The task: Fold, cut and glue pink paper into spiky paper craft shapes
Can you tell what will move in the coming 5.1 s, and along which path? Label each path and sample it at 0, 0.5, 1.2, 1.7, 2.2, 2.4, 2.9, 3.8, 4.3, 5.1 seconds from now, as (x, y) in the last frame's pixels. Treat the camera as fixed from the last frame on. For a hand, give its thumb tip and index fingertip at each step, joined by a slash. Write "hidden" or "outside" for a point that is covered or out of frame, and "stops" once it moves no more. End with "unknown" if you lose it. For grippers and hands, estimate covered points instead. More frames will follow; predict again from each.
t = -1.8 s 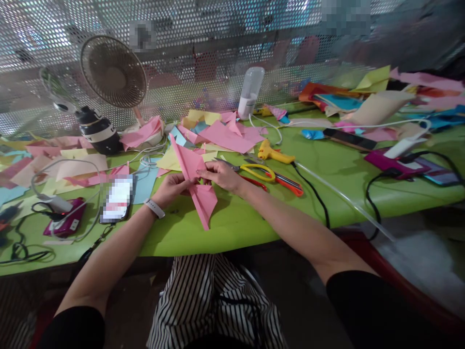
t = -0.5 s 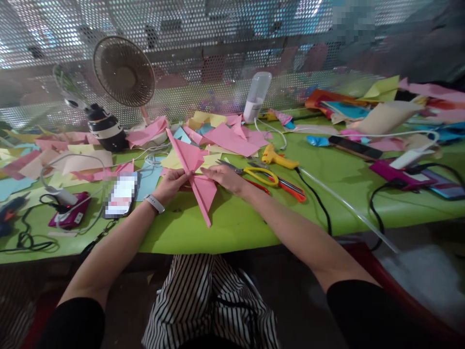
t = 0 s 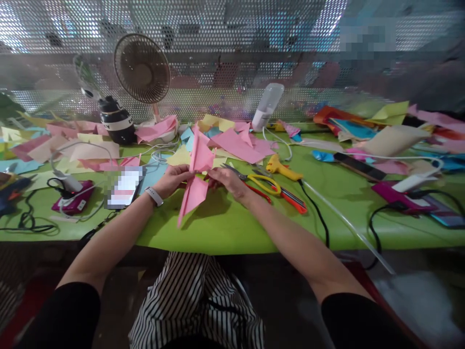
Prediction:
folded pink paper craft: (196, 175) (191, 194) (184, 201) (190, 208) (190, 204) (191, 203) (199, 203) (192, 205) stops
left hand: (199, 174)/(197, 176) (194, 194)/(196, 191) (194, 235)/(188, 205) (195, 245)/(191, 208) (196, 240)/(191, 205) (195, 234)/(189, 200) (202, 241)/(197, 206) (204, 241)/(195, 209) (196, 248)/(191, 214) (195, 247)/(190, 215)
right hand: (204, 173)/(208, 181) (204, 185)/(209, 189) (194, 232)/(187, 206) (197, 202)/(195, 198) (187, 225)/(186, 199) (190, 219)/(189, 194) (203, 229)/(199, 205) (187, 210)/(203, 207) (189, 207)/(201, 207) (189, 213)/(203, 209)

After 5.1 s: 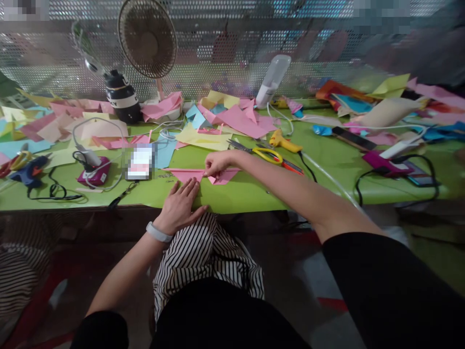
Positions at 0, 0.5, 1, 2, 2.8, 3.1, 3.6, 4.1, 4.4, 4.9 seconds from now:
folded pink paper craft: (201, 174) (204, 175) (210, 173) (207, 170) (212, 173) stops
yellow hot glue gun: (282, 142) (282, 142) (282, 142) (282, 142) (316, 123) (267, 158) (243, 164) (241, 168) stops
left hand: (208, 207)/(201, 183) (207, 199)/(201, 182) (213, 189)/(210, 173) (215, 201)/(212, 175) (210, 177)/(205, 179) (214, 179)/(208, 180) (211, 179)/(209, 181) stops
right hand: (200, 182)/(212, 178) (205, 170)/(212, 171) (211, 180)/(224, 184) (296, 145)/(292, 135) (307, 133)/(298, 130) (261, 173)/(259, 170) (233, 177)/(235, 178) (230, 180)/(233, 180) (229, 181)/(233, 180) (228, 179)/(227, 180)

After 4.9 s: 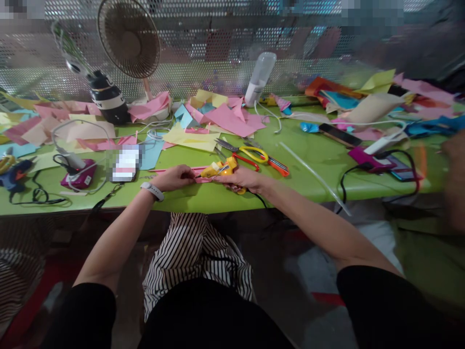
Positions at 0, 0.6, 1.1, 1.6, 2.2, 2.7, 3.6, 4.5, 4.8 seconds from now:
yellow hot glue gun: (225, 170) (224, 170) (224, 170) (224, 169) (224, 169) (224, 169) (236, 161) (235, 162) (238, 156)
left hand: (195, 182)/(194, 182) (194, 182)/(194, 182) (194, 182)/(194, 182) (194, 182)/(194, 182) (194, 182)/(194, 182) (194, 182)/(194, 182) (193, 185)/(198, 180) (206, 195)/(203, 178) (202, 189)/(200, 160)
right hand: (211, 181)/(211, 181) (210, 181)/(210, 181) (210, 182)/(210, 181) (210, 181)/(209, 180) (210, 182)/(209, 180) (210, 182)/(208, 180) (225, 168)/(228, 171) (224, 169)/(226, 170) (226, 165)/(226, 164)

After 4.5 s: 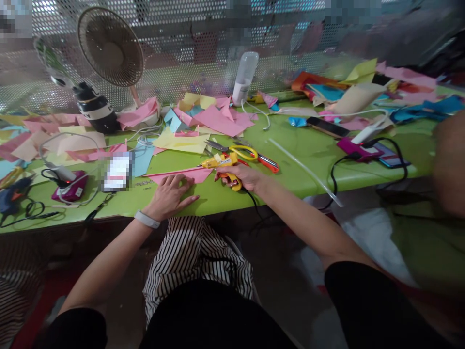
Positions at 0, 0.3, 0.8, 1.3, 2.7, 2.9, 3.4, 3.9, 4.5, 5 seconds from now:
folded pink paper craft: (183, 174) (186, 175) (186, 175) (186, 175) (186, 175) (186, 182) (167, 169) (173, 179) stops
yellow hot glue gun: (224, 164) (225, 158) (225, 162) (224, 162) (211, 168) (214, 167) (226, 156) (215, 169) (211, 171) (209, 170)
left hand: (198, 199)/(195, 182) (193, 192)/(189, 165) (194, 191)/(190, 170) (205, 201)/(197, 172) (167, 178)/(169, 171) (167, 178)/(172, 175) (153, 184)/(159, 178) (176, 178)/(179, 174) (182, 175)/(185, 177) (181, 176)/(185, 177)
right hand: (214, 172)/(216, 172) (215, 167)/(215, 166) (214, 170)/(213, 171) (212, 172)/(213, 170) (201, 179)/(205, 181) (204, 178)/(208, 178) (212, 167)/(216, 167) (203, 181)/(209, 182) (200, 182)/(208, 182) (197, 183)/(209, 182)

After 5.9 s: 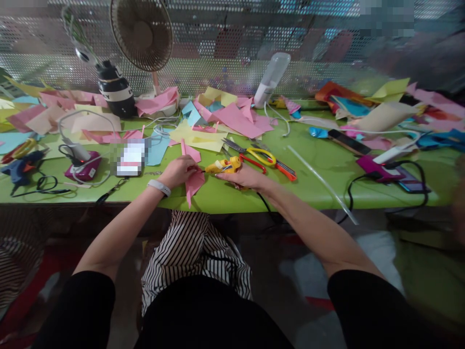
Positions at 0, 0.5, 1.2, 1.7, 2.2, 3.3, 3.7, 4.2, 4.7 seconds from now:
yellow hot glue gun: (227, 167) (228, 166) (228, 167) (239, 160) (238, 160) (238, 160) (231, 174) (228, 174) (223, 184)
left hand: (195, 169)/(198, 172) (195, 169)/(198, 171) (195, 170)/(198, 172) (195, 175)/(200, 176) (202, 181)/(201, 179) (199, 183)/(199, 176) (196, 177)/(200, 174) (198, 169)/(203, 167) (196, 175)/(203, 163)
right hand: (214, 178)/(217, 177) (214, 177)/(218, 177) (214, 179)/(219, 178) (226, 166)/(233, 170) (225, 167)/(233, 171) (225, 168)/(233, 170) (219, 185)/(221, 184) (217, 185)/(220, 184) (219, 189)/(229, 189)

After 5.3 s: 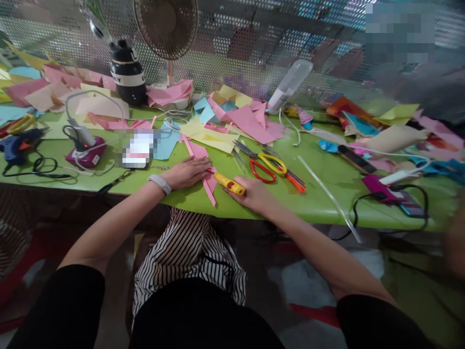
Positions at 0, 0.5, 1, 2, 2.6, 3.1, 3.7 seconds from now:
yellow hot glue gun: (231, 185) (232, 181) (233, 179) (259, 163) (263, 162) (286, 154) (317, 151)
left hand: (207, 174)/(213, 167) (207, 175)/(213, 167) (208, 175)/(213, 168) (207, 177)/(213, 170) (213, 179)/(215, 168) (217, 191)/(218, 171) (210, 150)/(200, 154)
right hand: (227, 190)/(238, 193) (225, 188)/(240, 192) (225, 188)/(237, 192) (241, 169)/(248, 175) (245, 167)/(248, 168) (267, 157)/(268, 159) (297, 152)/(299, 153)

